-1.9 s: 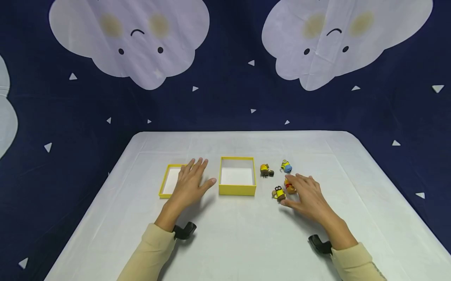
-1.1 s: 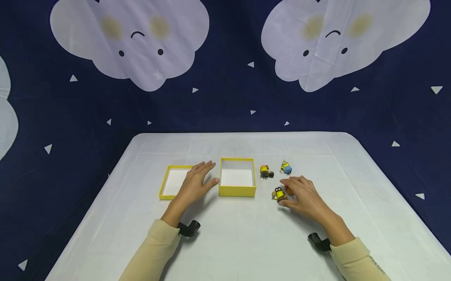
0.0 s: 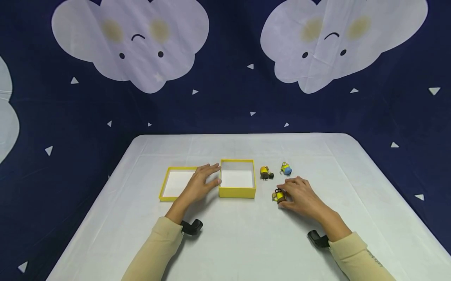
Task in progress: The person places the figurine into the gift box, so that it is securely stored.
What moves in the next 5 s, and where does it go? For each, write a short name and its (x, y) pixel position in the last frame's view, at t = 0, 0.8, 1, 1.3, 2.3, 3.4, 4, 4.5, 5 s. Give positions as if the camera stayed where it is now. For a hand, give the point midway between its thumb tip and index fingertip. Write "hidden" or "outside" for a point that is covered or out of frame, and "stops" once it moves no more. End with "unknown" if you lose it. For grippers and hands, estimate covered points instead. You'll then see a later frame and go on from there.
yellow minion figurine with black goggles: (280, 196) (279, 196) (278, 194) (275, 189) (259, 178) (238, 175) (231, 178) (229, 181) (230, 184)
right hand: (279, 197) (279, 197) (278, 194) (276, 189) (259, 179) (239, 174) (231, 177) (227, 181) (228, 185)

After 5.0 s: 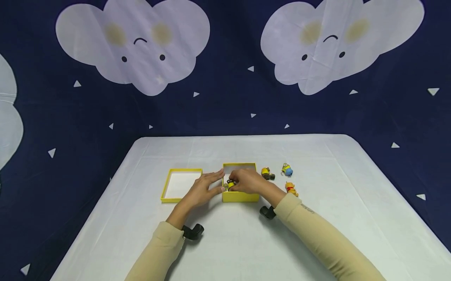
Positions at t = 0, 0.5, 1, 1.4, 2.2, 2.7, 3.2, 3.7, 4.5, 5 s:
right hand: (230, 186) (230, 188) (231, 187) (232, 187) (233, 185) (244, 172) (260, 164) (268, 165) (269, 170) (267, 172)

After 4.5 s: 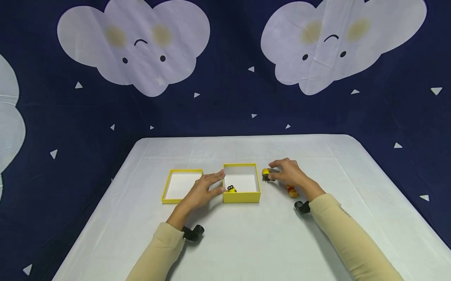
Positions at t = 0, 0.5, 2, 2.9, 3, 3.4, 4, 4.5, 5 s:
yellow and brown minion figurine: (267, 175) (267, 175) (264, 171) (256, 168) (254, 168) (246, 171) (244, 178) (245, 182) (246, 186)
right hand: (269, 171) (268, 172) (263, 168) (255, 165) (253, 165) (245, 168) (243, 176) (243, 181) (244, 185)

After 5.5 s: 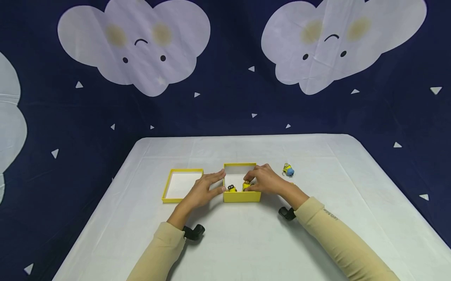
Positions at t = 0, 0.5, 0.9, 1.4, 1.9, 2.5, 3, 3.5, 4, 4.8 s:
right hand: (245, 188) (246, 188) (246, 189) (247, 188) (245, 186) (254, 174) (267, 174) (284, 179) (293, 186) (297, 189)

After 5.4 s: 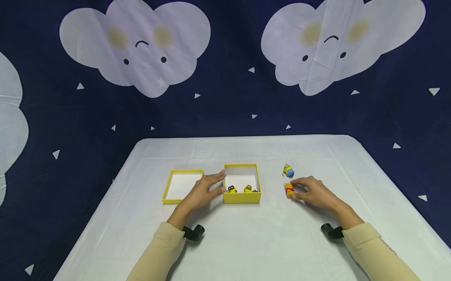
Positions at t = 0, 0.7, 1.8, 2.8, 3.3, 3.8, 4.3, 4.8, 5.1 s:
Winnie the Pooh figurine: (290, 190) (288, 190) (284, 186) (264, 179) (251, 175) (243, 174) (237, 175) (233, 176) (231, 178)
right hand: (292, 190) (289, 190) (284, 185) (265, 178) (252, 174) (244, 173) (238, 174) (233, 175) (231, 177)

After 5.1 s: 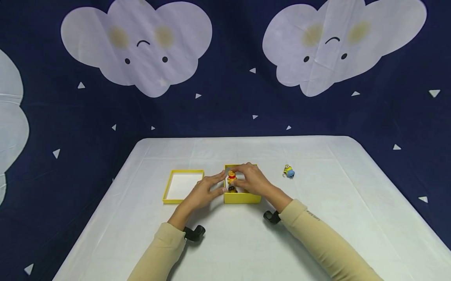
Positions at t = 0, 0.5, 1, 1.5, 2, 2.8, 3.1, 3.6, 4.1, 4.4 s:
right hand: (232, 177) (231, 177) (230, 179) (230, 180) (230, 180) (232, 180) (234, 178) (233, 178) (237, 174) (243, 170)

